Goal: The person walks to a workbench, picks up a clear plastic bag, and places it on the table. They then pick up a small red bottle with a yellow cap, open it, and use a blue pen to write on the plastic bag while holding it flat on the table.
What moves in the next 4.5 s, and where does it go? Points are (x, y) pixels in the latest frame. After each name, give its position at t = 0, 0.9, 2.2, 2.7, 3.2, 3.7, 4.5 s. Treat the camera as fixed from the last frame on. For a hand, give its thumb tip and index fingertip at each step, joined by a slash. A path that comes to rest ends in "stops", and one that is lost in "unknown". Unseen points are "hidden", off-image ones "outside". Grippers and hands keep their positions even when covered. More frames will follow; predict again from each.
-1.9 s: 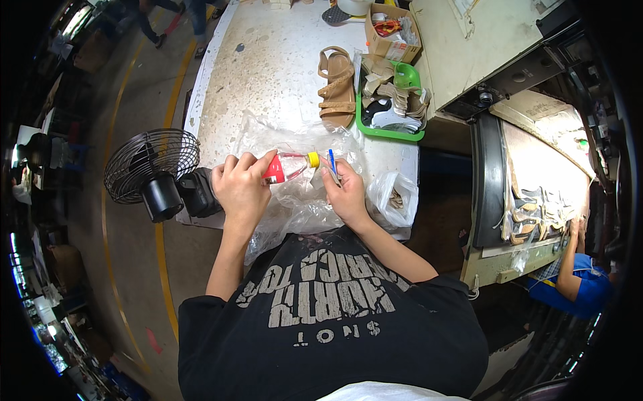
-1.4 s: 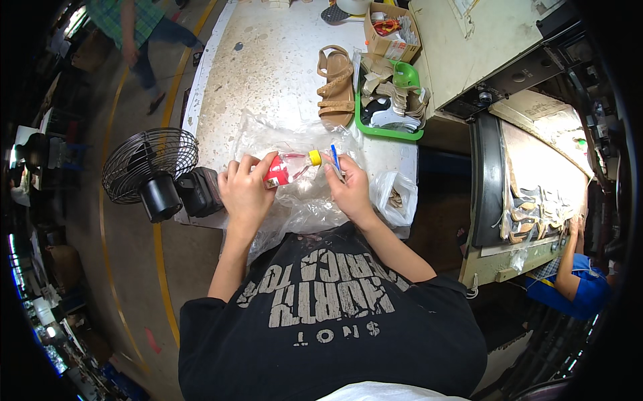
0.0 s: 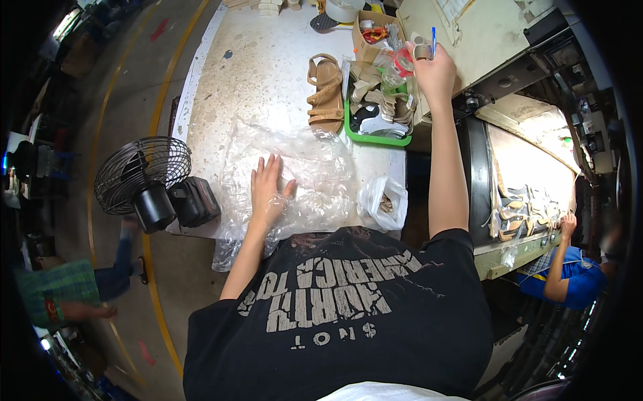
blue pen: (434, 42) (435, 50) (287, 188) (277, 186) (269, 192) (262, 202) (258, 190)
beige fabric scrap: (422, 49) (424, 53) hidden hidden hidden (256, 195) (253, 185)
left hand: (292, 182)/(278, 158) (296, 184)/(282, 159) (278, 193)/(265, 153) (280, 196)/(259, 154) (283, 206)/(246, 160) (279, 201)/(242, 159) (284, 206)/(245, 160)
right hand: (406, 46)/(421, 54) (410, 50)/(428, 56) (295, 184)/(288, 171) (287, 184)/(282, 171) (281, 183)/(275, 175) (274, 190)/(268, 185) (271, 180)/(266, 175)

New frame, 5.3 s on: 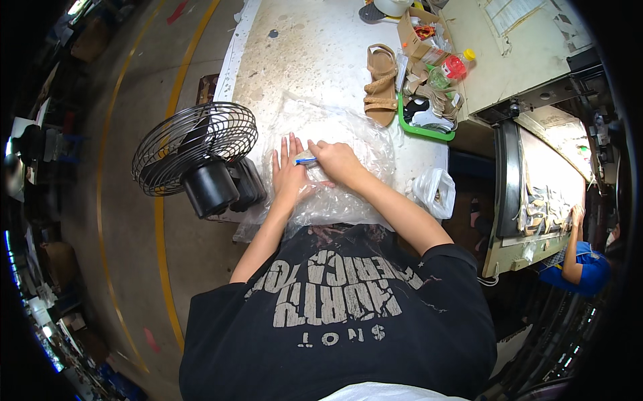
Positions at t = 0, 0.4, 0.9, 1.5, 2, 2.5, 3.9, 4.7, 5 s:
blue pen: (306, 161) (312, 156) (329, 138) (334, 129) (311, 145) (318, 170) (316, 185) (306, 203) (311, 206)
beige fabric scrap: (304, 155) hidden hidden hidden hidden hidden (328, 168) (312, 186) (312, 190)
right hand: (323, 151)/(317, 144) (328, 149)/(322, 141) (341, 142)/(336, 131) (342, 135)/(339, 130) (326, 146)/(323, 142) (334, 164)/(327, 155) (332, 184)/(326, 171) (315, 197)/(309, 184) (326, 199)/(317, 187)

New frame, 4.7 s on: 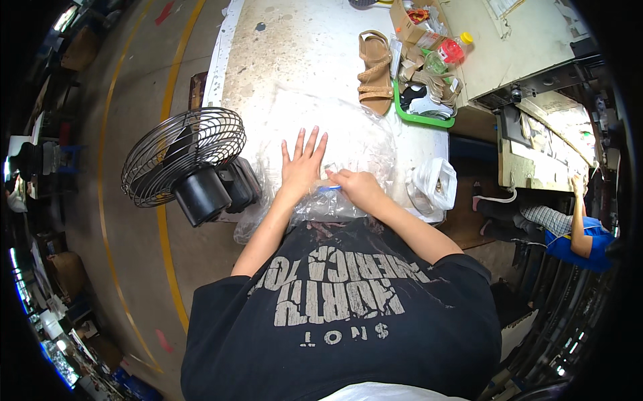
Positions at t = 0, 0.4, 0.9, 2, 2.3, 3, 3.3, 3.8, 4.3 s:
blue pen: (329, 188) (334, 190) (350, 159) (339, 130) (333, 125) (368, 144) (353, 147) (353, 147) (350, 174)
beige fabric scrap: (333, 170) (332, 175) (356, 146) hidden hidden hidden (363, 136) hidden hidden
right hand: (337, 181)/(329, 169) (347, 181)/(336, 171) (360, 160)/(355, 151) (349, 139)/(346, 133) (343, 130)/(339, 126) (372, 151)/(364, 141) (365, 152)/(362, 136) (366, 152)/(362, 147) (363, 173)/(353, 166)

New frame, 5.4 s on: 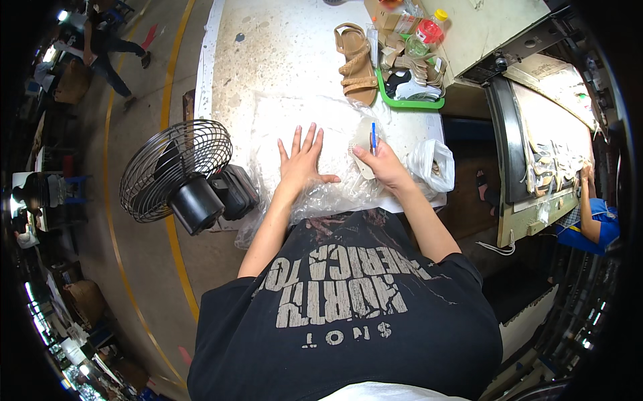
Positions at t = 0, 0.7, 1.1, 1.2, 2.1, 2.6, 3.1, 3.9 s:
blue pen: (374, 138) (339, 149) (327, 164) (331, 163) (329, 165) (340, 134) (325, 120) (311, 128)
beige fabric scrap: (364, 148) (344, 143) (340, 143) (343, 139) (341, 143) (354, 117) (337, 102) hidden
right hand: (354, 145)/(349, 141) (344, 157)/(344, 153) (340, 161)/(342, 154) (346, 160)/(347, 153) (347, 158)/(347, 147) (356, 136)/(357, 128) (337, 125)/(336, 115) (326, 124)/(323, 114)

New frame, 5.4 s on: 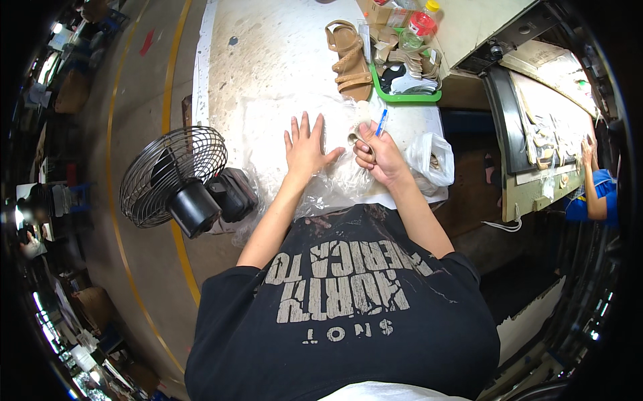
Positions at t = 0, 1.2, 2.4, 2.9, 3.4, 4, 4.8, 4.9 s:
blue pen: (381, 123) (327, 151) (318, 141) (320, 131) (340, 110) (343, 119) (352, 118) (353, 116)
beige fabric scrap: (360, 132) (320, 145) (311, 145) (308, 133) (329, 108) (338, 122) (344, 127) (342, 125)
left hand: (340, 151)/(318, 116) (338, 170)/(322, 119) stops
right hand: (362, 123)/(359, 130) (341, 153)/(334, 135) (334, 148)/(331, 123) (332, 134)/(331, 126) (337, 120)/(341, 120) (343, 125)/(346, 121) (355, 130)/(355, 125) (352, 127)/(353, 121)

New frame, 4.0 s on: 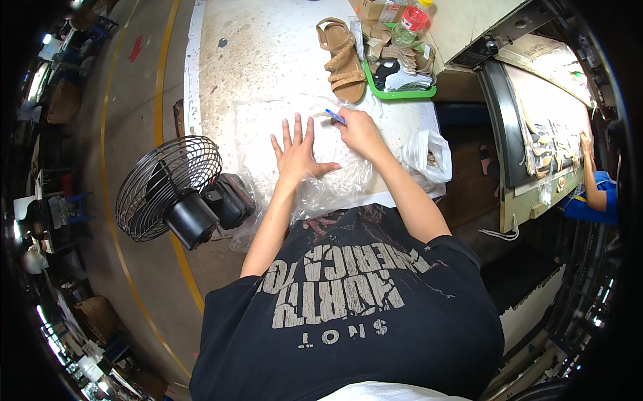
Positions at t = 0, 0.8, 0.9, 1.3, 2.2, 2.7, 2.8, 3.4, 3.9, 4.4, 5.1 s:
blue pen: (337, 117) (346, 116) (347, 114) (343, 116) (353, 113) (356, 119) (345, 132) (350, 127) (329, 135) (335, 138) (336, 137)
beige fabric scrap: (332, 120) (338, 126) (336, 124) (338, 127) (342, 120) (342, 130) (333, 143) (340, 137) (320, 146) (327, 147) (328, 146)
right hand: (337, 124)/(339, 120) (350, 129)/(349, 123) (346, 125)/(347, 119) (346, 129)/(346, 122) (351, 124)/(358, 121) (352, 135)/(357, 130) (345, 145)/(349, 138) (353, 140)/(356, 135) (339, 147)/(339, 141) (341, 151)/(344, 146) (338, 151)/(342, 147)

